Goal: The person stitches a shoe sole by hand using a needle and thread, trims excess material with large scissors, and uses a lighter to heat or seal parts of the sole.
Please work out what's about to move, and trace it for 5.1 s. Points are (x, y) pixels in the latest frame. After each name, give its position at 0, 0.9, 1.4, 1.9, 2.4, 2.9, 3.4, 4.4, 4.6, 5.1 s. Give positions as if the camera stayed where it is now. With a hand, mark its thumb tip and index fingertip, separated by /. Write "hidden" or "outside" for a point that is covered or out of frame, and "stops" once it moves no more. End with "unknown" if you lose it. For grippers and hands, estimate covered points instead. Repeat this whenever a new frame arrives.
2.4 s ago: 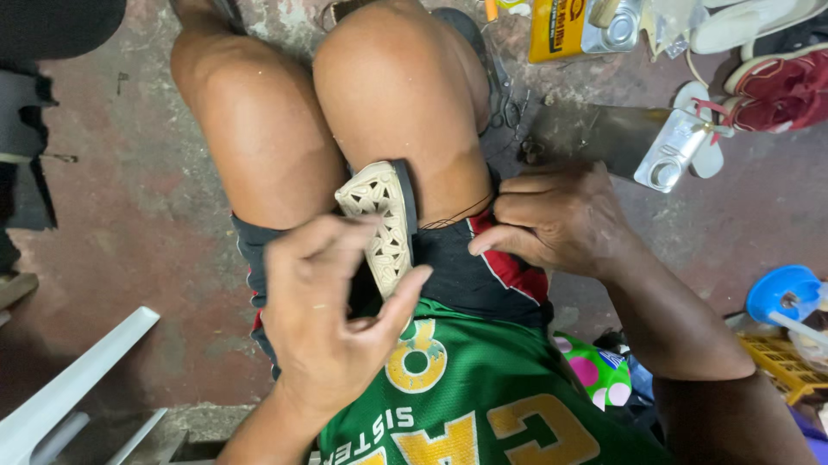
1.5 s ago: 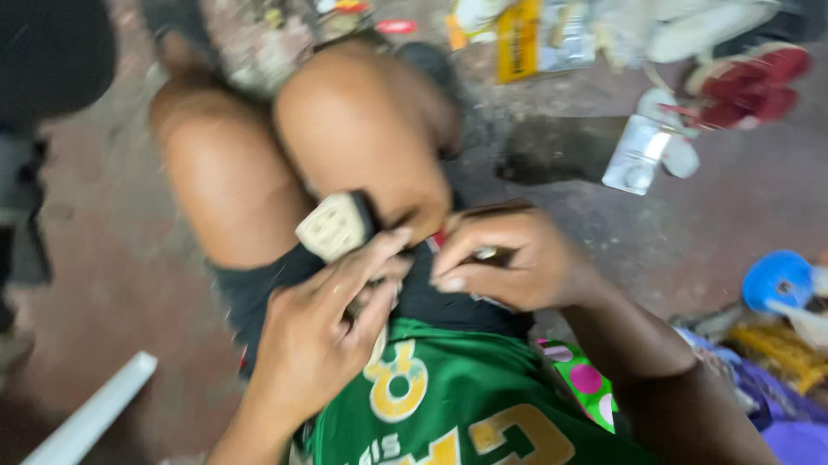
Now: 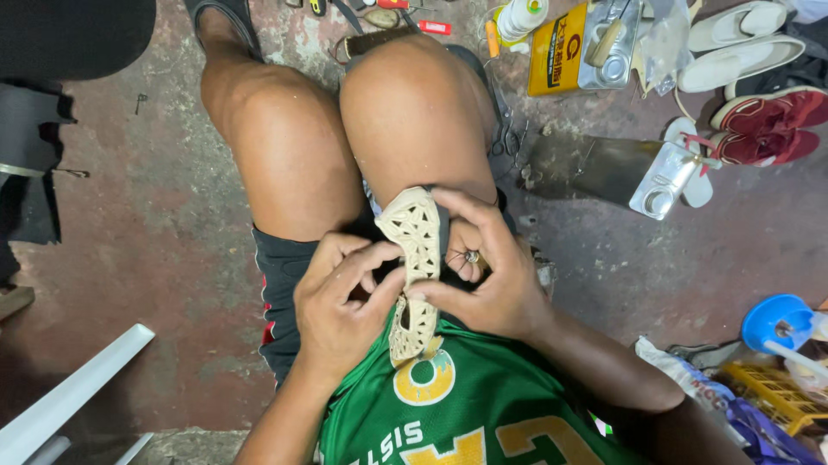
cream cut-out flat shoe with black sole: (417, 265) (401, 263) (400, 257) (393, 246) (391, 255) (383, 279) (397, 245) (384, 256) (387, 247) (409, 254)
stitching awl with brass-colored handle: (472, 257) (455, 251) (491, 263) (507, 233) (528, 193) (472, 207) (526, 220) (446, 272) (455, 271) (444, 251)
black thread: (461, 260) (442, 247) (454, 227) (471, 208) (488, 214) (510, 174) (484, 201) (465, 188) stops
left hand: (403, 271)/(390, 247) (257, 265)/(238, 284) (390, 260)/(361, 279) (376, 240)/(367, 267) (388, 264)/(386, 235) (390, 273)/(384, 265) (395, 265)/(385, 236) (363, 264)/(374, 222) (377, 263)/(378, 226) (406, 258)/(409, 239)
right hand: (418, 291)/(441, 192) (398, 279)/(413, 186) (457, 307)/(471, 176) (410, 284)/(438, 219) (501, 211)/(495, 224) (454, 214)/(465, 238) (542, 180)/(503, 176) (423, 263)/(395, 243) (431, 263)/(398, 242) (482, 260)/(448, 245)

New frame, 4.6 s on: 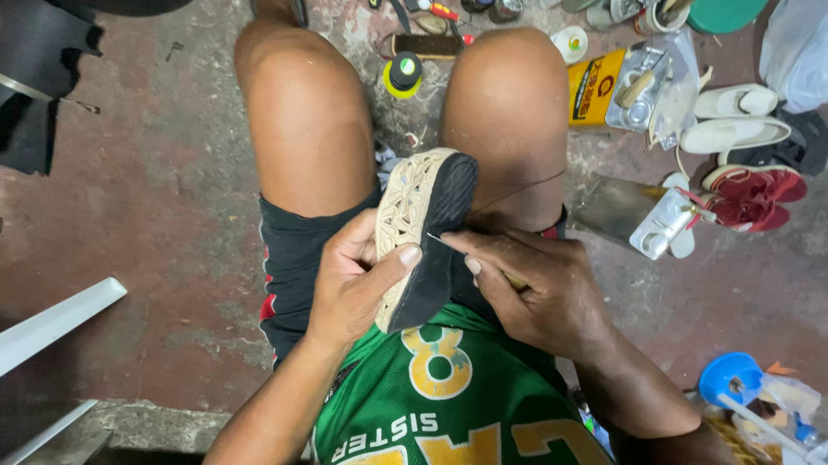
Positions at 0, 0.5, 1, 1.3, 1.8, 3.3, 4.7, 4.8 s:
cream cut-out flat shoe with black sole: (424, 239) (448, 250) (464, 248) (461, 254) (464, 265) (459, 241) (479, 210) (479, 210)
stitching awl with brass-colored handle: (502, 270) (485, 252) (515, 251) (532, 250) (558, 249) (488, 247) hidden hidden
black thread: (524, 187) (524, 187) (524, 187) hidden hidden (537, 195) (514, 202) (524, 197)
left hand: (414, 253)/(418, 218) (436, 255)/(444, 236) (453, 258)/(458, 235) (415, 257)/(419, 240) (284, 215)/(272, 195) (439, 253)/(441, 238) (489, 282)/(471, 239) (497, 283)/(501, 252)
right hand: (476, 259)/(452, 232) (518, 267)/(493, 246) (507, 261)/(491, 247) (509, 259)/(499, 247) (523, 253)/(520, 247) (503, 256)/(497, 242) (518, 278)/(569, 266) (516, 281)/(568, 270)

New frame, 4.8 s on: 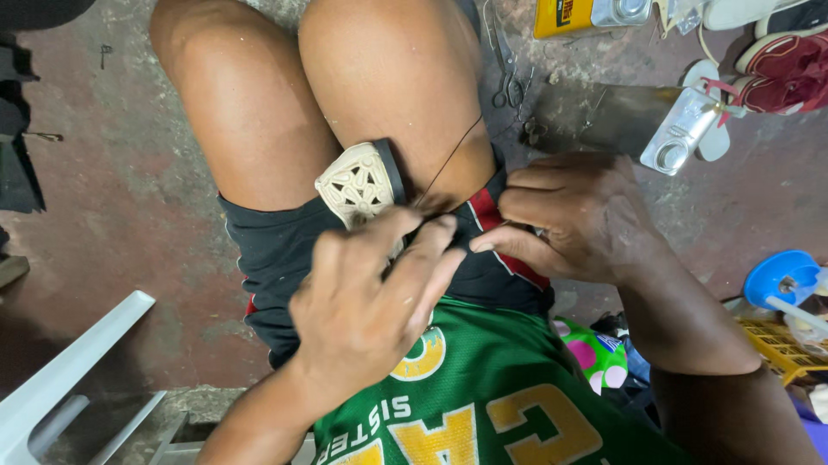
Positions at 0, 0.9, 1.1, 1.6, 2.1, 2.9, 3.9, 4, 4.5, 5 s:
cream cut-out flat shoe with black sole: (365, 196) (368, 198) (377, 193) (391, 209) (388, 217) (368, 204) (391, 241) (386, 238) (379, 240) (381, 229)
stitching awl with brass-colored handle: hidden (535, 254) (531, 255) (521, 255) (513, 255) hidden (467, 238) (465, 233) (448, 239) (487, 240)
black thread: (450, 158) (455, 268) (414, 246) (443, 234) (414, 257) (425, 260) (453, 235) (447, 230) (432, 235) (441, 235)
left hand: (444, 263)/(432, 232) (421, 268)/(416, 187) (448, 272)/(421, 168) (444, 271)/(391, 173) (413, 256)/(386, 191) (440, 284)/(401, 181) (392, 249)/(382, 232) (379, 248)/(373, 235) (234, 249)/(220, 301) (377, 247)/(362, 228)
right hand: (476, 250)/(536, 226) (468, 270)/(472, 257) (437, 259)/(438, 236) (724, 86)/(745, 43) (466, 264)/(468, 258) (756, 43)/(790, 27) (404, 271)/(435, 165) (400, 268)/(424, 164) (394, 259)/(406, 163) (448, 288)/(464, 149)

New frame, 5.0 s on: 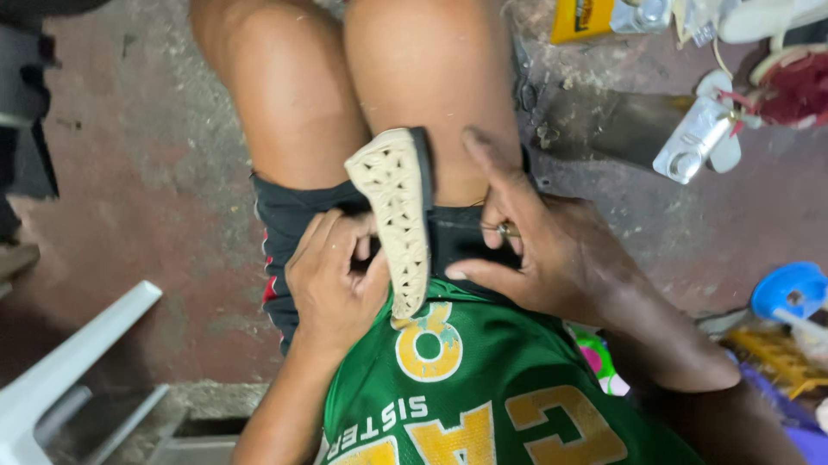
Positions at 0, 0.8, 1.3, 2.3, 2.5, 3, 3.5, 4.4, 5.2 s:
cream cut-out flat shoe with black sole: (399, 220) (391, 231) (380, 235) (311, 194) (311, 183) (320, 177) (256, 192) (255, 148) (369, 131)
large metal scissors: (524, 83) (524, 83) (524, 83) hidden hidden hidden (515, 74) hidden (801, 161)
stitching awl with brass-colored handle: (505, 230) (494, 215) (558, 181) (628, 145) (612, 144) (579, 144) (553, 143) stops
black thread: (459, 225) (432, 224) (551, 140) (536, 154) stops
left hand: (392, 239)/(378, 219) (378, 249)/(369, 238) (383, 246)/(356, 260) (243, 165)/(276, 122) (246, 153)/(281, 118) (264, 145)/(299, 117) (353, 104)/(378, 85) (193, 131)/(216, 103) (348, 122)/(350, 56)
right hand: (463, 280)/(481, 140) (451, 228)/(459, 220) (485, 201)/(487, 219) (656, 93)/(633, 86) (589, 115)/(572, 113) (549, 138)/(549, 142) (501, 109)/(506, 106) (524, 91)/(529, 88) (759, 201)/(692, 195)

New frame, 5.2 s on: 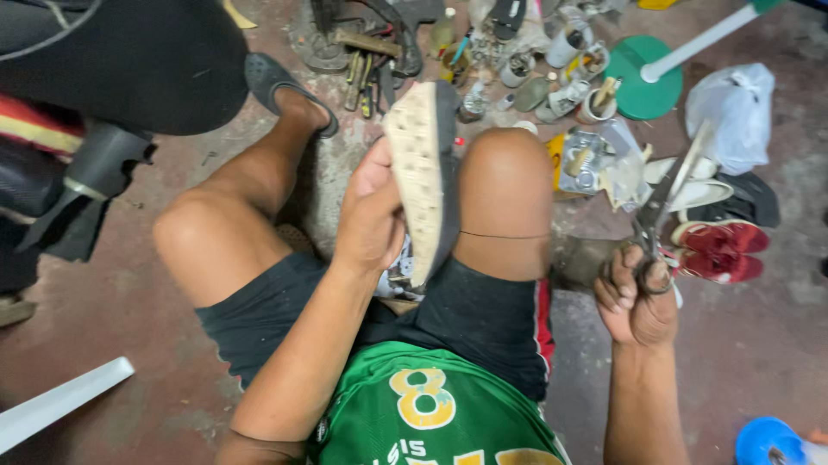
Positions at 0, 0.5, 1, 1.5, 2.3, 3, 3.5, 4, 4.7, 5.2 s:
cream cut-out flat shoe with black sole: (424, 181) (543, 195) (543, 191) (535, 186) (499, 196) (484, 222) (490, 210) (518, 216) (512, 204) (488, 198)
large metal scissors: (660, 207) (579, 338) (538, 294) (537, 280) (622, 253) (650, 141) (636, 147) (682, 172) (668, 165) (635, 172)
black thread: (502, 236) (444, 168) (450, 163) (455, 163) (453, 177) (442, 183) (433, 188) (433, 188) (433, 188) hidden
left hand: (415, 172)/(422, 141) (520, 232)/(519, 200) (521, 228)/(519, 205) (518, 229)/(512, 210) (493, 256)/(509, 228) (455, 215)/(478, 191) (430, 237)/(435, 182) (426, 250)/(417, 226) (415, 221)/(405, 176) (397, 201)/(389, 174)
right hand: (670, 266)/(630, 266) (607, 402)/(561, 381) (575, 354)/(529, 356) (567, 335)/(525, 337) (625, 315)/(569, 277) (588, 167)/(588, 159) (583, 175)/(576, 158) (615, 207)/(622, 166) (623, 175)/(620, 159) (599, 171)/(593, 168)

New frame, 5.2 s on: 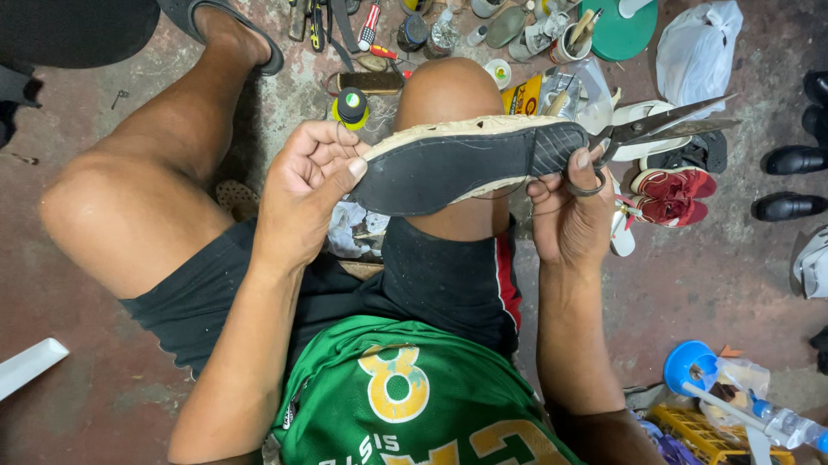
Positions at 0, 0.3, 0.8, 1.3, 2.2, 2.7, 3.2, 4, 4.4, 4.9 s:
cream cut-out flat shoe with black sole: (466, 164) (465, 160) (474, 154) (488, 136) (506, 150) (498, 149) (485, 154) (469, 158) (446, 181) (463, 193)
large metal scissors: (624, 133) (639, 131) (660, 131) (660, 135) (497, 253) (481, 221) (478, 223) (594, 218) (485, 201) hidden
black thread: hidden hidden hidden (469, 110) (507, 97) (515, 109) (492, 135) hidden hidden hidden
left hand: (362, 167)/(350, 135) (393, 188)/(367, 143) (387, 165)/(350, 128) (510, 174)/(484, 151) (475, 148)/(467, 151) (470, 146)/(461, 150) (457, 154)/(454, 156) (407, 150)/(380, 126) (394, 224)/(388, 189) (401, 280)/(404, 275)
right hand: (589, 132)/(580, 128) (579, 130)/(575, 121) (584, 136)/(582, 128) (559, 156)/(559, 145) (540, 331)/(494, 323) (536, 281)/(491, 293) (535, 286)/(493, 296) (601, 288)/(551, 266) (469, 204)/(477, 219) (535, 168)/(497, 155)

